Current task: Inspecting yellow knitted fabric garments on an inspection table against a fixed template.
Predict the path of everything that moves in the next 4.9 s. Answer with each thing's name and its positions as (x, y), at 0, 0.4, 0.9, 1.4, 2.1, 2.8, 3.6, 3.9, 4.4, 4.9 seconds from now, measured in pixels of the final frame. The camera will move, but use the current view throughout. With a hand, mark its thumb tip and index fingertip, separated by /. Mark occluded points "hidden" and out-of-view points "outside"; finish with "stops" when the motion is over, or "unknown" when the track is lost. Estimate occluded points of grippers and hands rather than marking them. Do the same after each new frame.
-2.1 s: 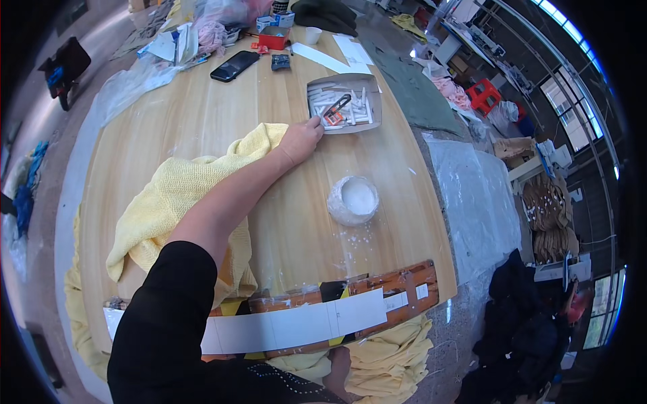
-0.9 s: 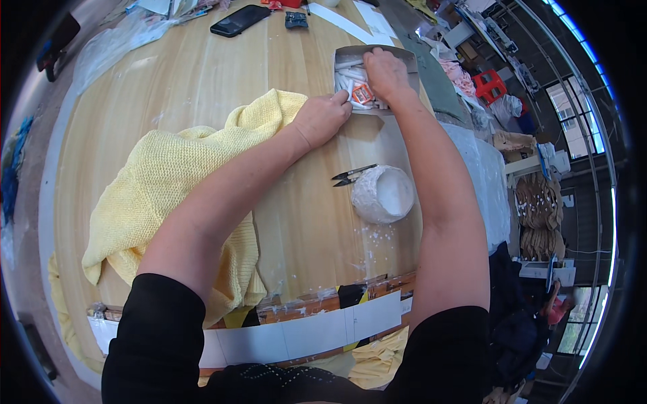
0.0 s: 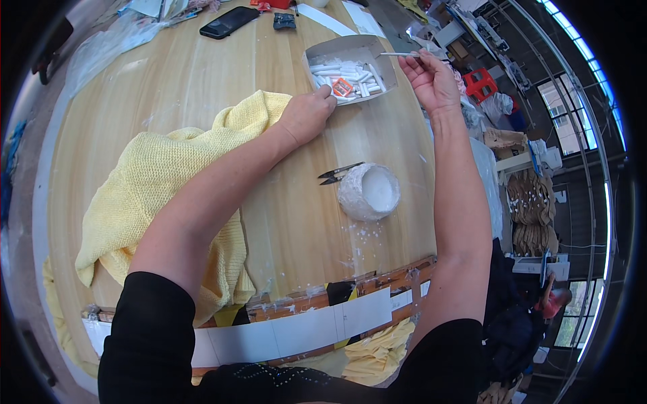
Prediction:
small cardboard box of chalk sticks: (349, 70) (337, 71) stops
thin wooden marking stick: (400, 55) (442, 86) (384, 283) (256, 248) (405, 224) (538, 257) (375, 304) (368, 307) (374, 299) (381, 280)
yellow knitted garment: (162, 182) (162, 182) (162, 182) (177, 191) (161, 242) (185, 243) (184, 262) (180, 259) (189, 263) (207, 261)
left hand: (323, 111)/(324, 109) (328, 102)/(329, 96) (128, 150)/(136, 102) (93, 271)/(89, 261) (21, 272)/(30, 262) unknown
right hand: (422, 54)/(419, 52) (455, 87)/(453, 85) (342, 291)/(340, 281) (232, 279)/(230, 263) (303, 238)/(321, 207) (510, 238)/(521, 222) (358, 313)/(343, 304) (356, 315)/(340, 305) (345, 310)/(344, 300) (346, 294)/(352, 285)

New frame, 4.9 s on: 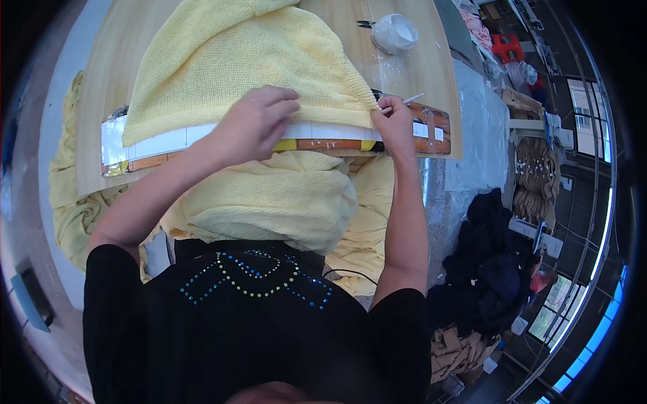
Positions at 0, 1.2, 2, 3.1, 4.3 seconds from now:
thin wooden marking stick: (402, 103) (429, 44) (408, 28) (407, 133) (266, 112)
yellow knitted garment: (253, 66) (253, 67) (256, 78) (254, 82) (259, 63)
left hand: (287, 119)/(295, 106) (359, 162)/(373, 139) (368, 160)/(376, 140) (368, 160)/(379, 140) (372, 161)/(375, 150)
right hand: (371, 112)/(377, 106) (444, 41)/(431, 35) (401, 25)/(400, 29) (420, 131)/(417, 131) (271, 110)/(270, 105)

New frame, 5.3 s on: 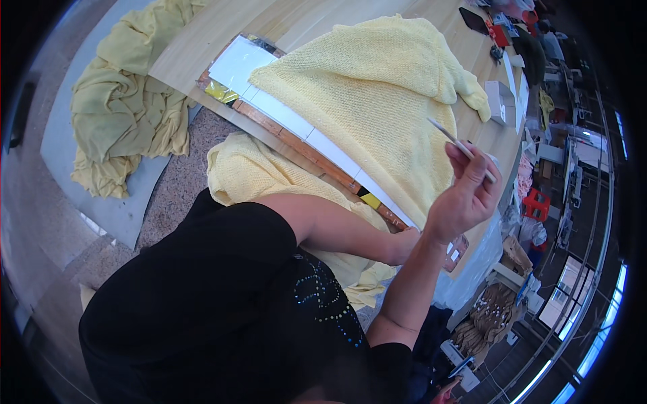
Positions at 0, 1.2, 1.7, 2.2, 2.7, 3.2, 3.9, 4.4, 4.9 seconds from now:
yellow knitted garment: hidden (312, 235) (363, 329) (318, 367) (335, 274) (302, 214) (310, 245) (439, 343) (295, 202)
left hand: (419, 257)/(427, 254) (220, 162)/(239, 122) (397, 323)/(397, 311) (29, 253)/(58, 158) (325, 182)/(340, 171) (255, 40)/(266, 37) (436, 49)/(441, 65) unknown
right hand: (483, 159)/(475, 150) (366, 246)/(369, 238) (423, 350)/(448, 327) (388, 354)/(390, 346) (415, 328)/(429, 300) (394, 294)/(399, 288) (408, 261)/(414, 242) (405, 315)/(418, 308) (407, 317)/(412, 316)

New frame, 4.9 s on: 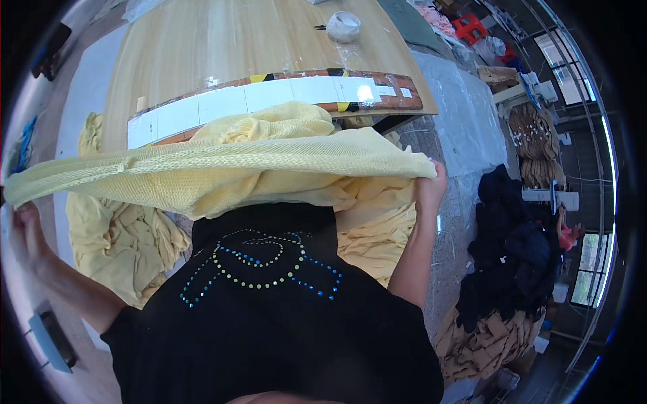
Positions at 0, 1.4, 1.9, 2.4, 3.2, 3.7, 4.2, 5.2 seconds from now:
yellow knitted garment: (243, 172) (230, 169) (236, 152) (236, 144) (229, 139) (212, 146) (319, 178) (152, 154)
right hand: (419, 165)/(424, 160) (277, 159)/(270, 146) (250, 138)/(241, 136) (227, 126)/(205, 121) (330, 69)/(323, 63) (327, 134)/(323, 136) (426, 148)/(430, 148) (296, 127)/(294, 122)

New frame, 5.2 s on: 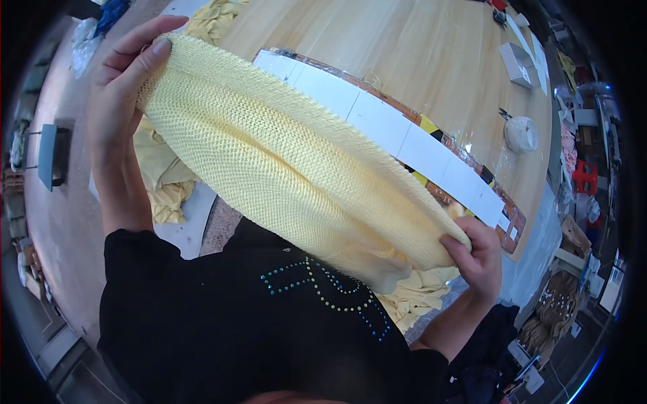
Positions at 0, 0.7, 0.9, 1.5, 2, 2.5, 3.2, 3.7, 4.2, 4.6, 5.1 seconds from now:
thin wooden marking stick: hidden hidden hidden hidden hidden hidden hidden (536, 143) (535, 137) (542, 147) (506, 222)
yellow knitted garment: (298, 167) (357, 173) (355, 166) (370, 180) (384, 189) (387, 187) (379, 176) (384, 176) (383, 172) (385, 181) (382, 180)
left hand: (178, 45)/(195, 23) (288, 75)/(284, 76) (290, 71)/(288, 72) (277, 73)/(278, 68) (404, 215)/(418, 207) (450, 233)/(463, 220) (458, 240)/(471, 216) (458, 238)/(477, 215) (460, 232)/(478, 213) (463, 229)/(479, 216) (462, 227)/(478, 214)
right hand: (440, 245)/(443, 237) (494, 201)/(494, 204) (487, 197)/(489, 200) (487, 199)/(485, 193) (486, 204)/(487, 207) (490, 204)/(492, 204) (503, 186)/(510, 183) (534, 138)/(534, 140) (535, 132)/(533, 137) (554, 150)/(548, 151) (511, 225)/(513, 225)

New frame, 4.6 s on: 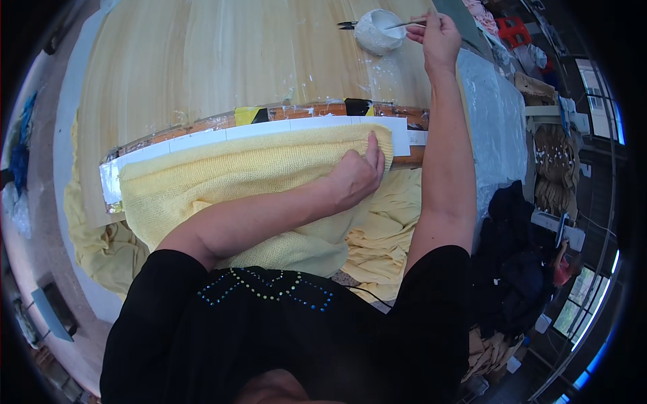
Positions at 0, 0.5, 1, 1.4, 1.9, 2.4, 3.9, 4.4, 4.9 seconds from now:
thin wooden marking stick: (407, 23) (404, 139) (357, 135) (288, 133) (181, 146) (215, 84) (107, 98) hidden (550, 45)
yellow knitted garment: (253, 187) (252, 185) (244, 182) (233, 179) (227, 183) (223, 183) (170, 211) (198, 120) (201, 19)
left hand: (367, 172)/(378, 146) (367, 170)/(376, 145) (377, 173)/(377, 161) (374, 169)/(372, 157) (374, 164)/(373, 152) (349, 209)/(349, 184) (134, 240)/(136, 228) unknown
right hand: (425, 16)/(418, 22) (413, 138)/(417, 135) (364, 134)/(370, 128) (286, 132)/(287, 124) (183, 145)/(181, 137) (225, 112)/(213, 94) (122, 146)/(119, 136) outside (475, 23)/(484, 16)

